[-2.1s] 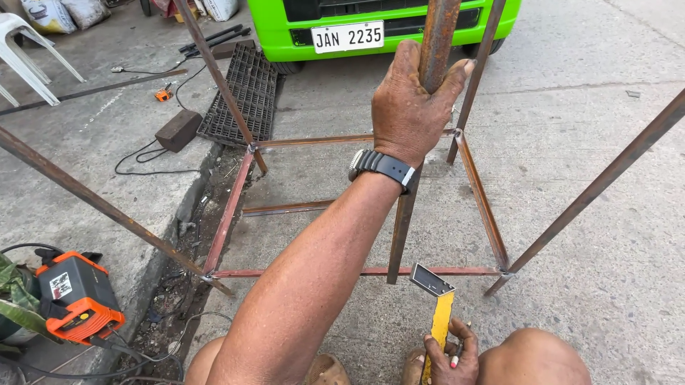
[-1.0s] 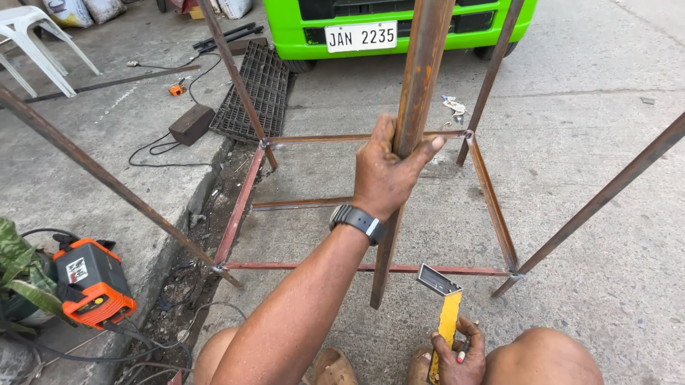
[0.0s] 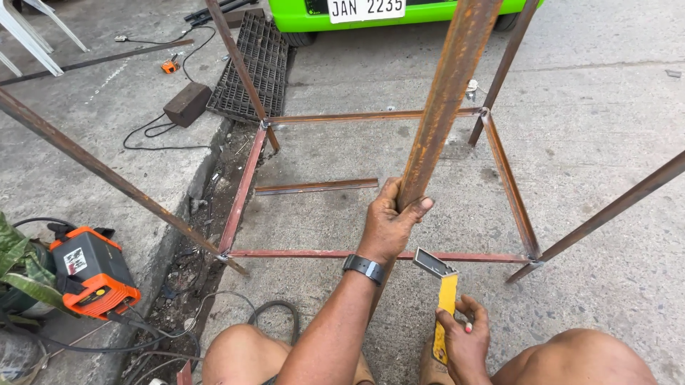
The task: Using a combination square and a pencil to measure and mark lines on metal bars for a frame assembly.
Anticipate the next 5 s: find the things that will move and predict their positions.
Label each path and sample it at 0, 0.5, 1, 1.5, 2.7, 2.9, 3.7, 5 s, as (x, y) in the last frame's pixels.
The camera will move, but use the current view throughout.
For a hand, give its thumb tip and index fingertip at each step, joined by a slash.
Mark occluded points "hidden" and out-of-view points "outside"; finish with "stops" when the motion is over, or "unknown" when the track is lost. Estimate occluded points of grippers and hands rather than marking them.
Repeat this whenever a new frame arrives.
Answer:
long rusty angle iron bar: (420, 171) (409, 161) (409, 162) (406, 165) (376, 172) (374, 168) (434, 144) (502, 98)
yellow and black square ruler: (446, 296) (424, 306) (421, 311) (421, 311) (423, 318) (420, 318) (419, 309) (445, 303)
pencil with red and white end: (469, 325) (437, 331) (434, 332) (433, 330) (434, 336) (433, 336) hidden hidden
left hand: (429, 200)/(424, 184) (422, 197)/(406, 194) (420, 197)/(405, 198) (415, 202)/(401, 203) (382, 206)/(376, 200) (378, 204)/(373, 197) (445, 152)/(440, 140) (539, 46)/(536, 35)
right hand: (442, 314)/(463, 301) (419, 325)/(437, 304) (416, 325)/(433, 307) (415, 326)/(431, 308) (419, 331)/(434, 315) (416, 333)/(430, 316) (416, 327)/(429, 310) (435, 312)/(455, 305)

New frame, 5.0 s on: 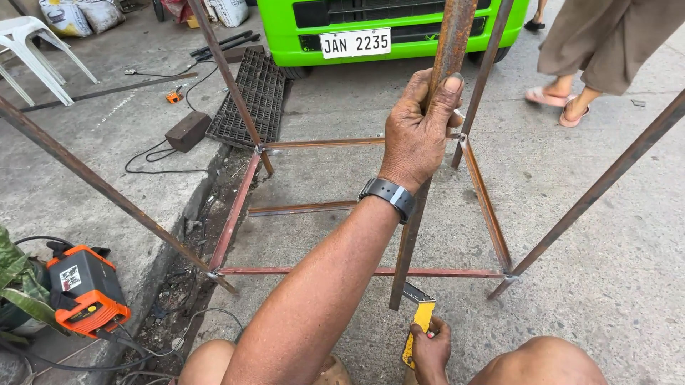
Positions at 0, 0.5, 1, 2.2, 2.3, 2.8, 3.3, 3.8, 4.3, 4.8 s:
long rusty angle iron bar: (436, 123) (435, 126) (375, 179) (338, 215) (329, 213) (282, 226) (291, 225) (293, 230) (293, 227) (303, 226)
yellow and black square ruler: (423, 317) (424, 316) (428, 317) (443, 289) stops
left hand: (455, 84)/(458, 75) (447, 84)/(453, 83) (375, 195)/(382, 191) (343, 246)/(353, 246) (339, 246)/(344, 242) (298, 249)/(303, 246) (305, 252)/(311, 251) (310, 258)/(315, 256) (310, 258)/(315, 255) (320, 257)/(324, 255)
right hand: (413, 325)/(432, 319) (416, 324)/(434, 319) (420, 325)/(439, 320) (447, 306)/(447, 292) (449, 306)/(447, 292) (447, 303)/(444, 291) stops

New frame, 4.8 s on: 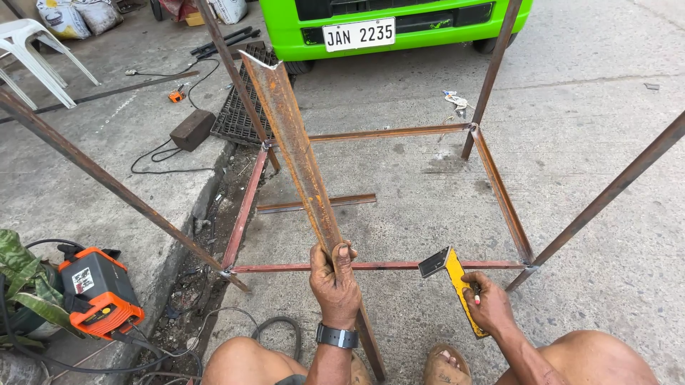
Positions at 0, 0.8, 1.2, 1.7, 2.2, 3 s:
long rusty angle iron bar: (321, 217) (353, 212) (353, 212) (353, 210) (336, 206) (328, 207)
yellow and black square ruler: (458, 276) (458, 275) (458, 275) (459, 275) (490, 258) (488, 258)
pencil with red and white end: (476, 297) (477, 297) (477, 296) (478, 295) (508, 283) (507, 284)
left hand: (341, 249)/(344, 246) (369, 246)/(371, 241) (369, 246)/(370, 242) (370, 245)/(372, 240) (356, 243)/(356, 242) (350, 246)/(350, 241)
right hand: (467, 291)/(463, 280) (468, 289)/(463, 279) (468, 289)/(463, 279) (470, 289)/(464, 278) (495, 277)/(495, 266) (492, 275)/(493, 265)

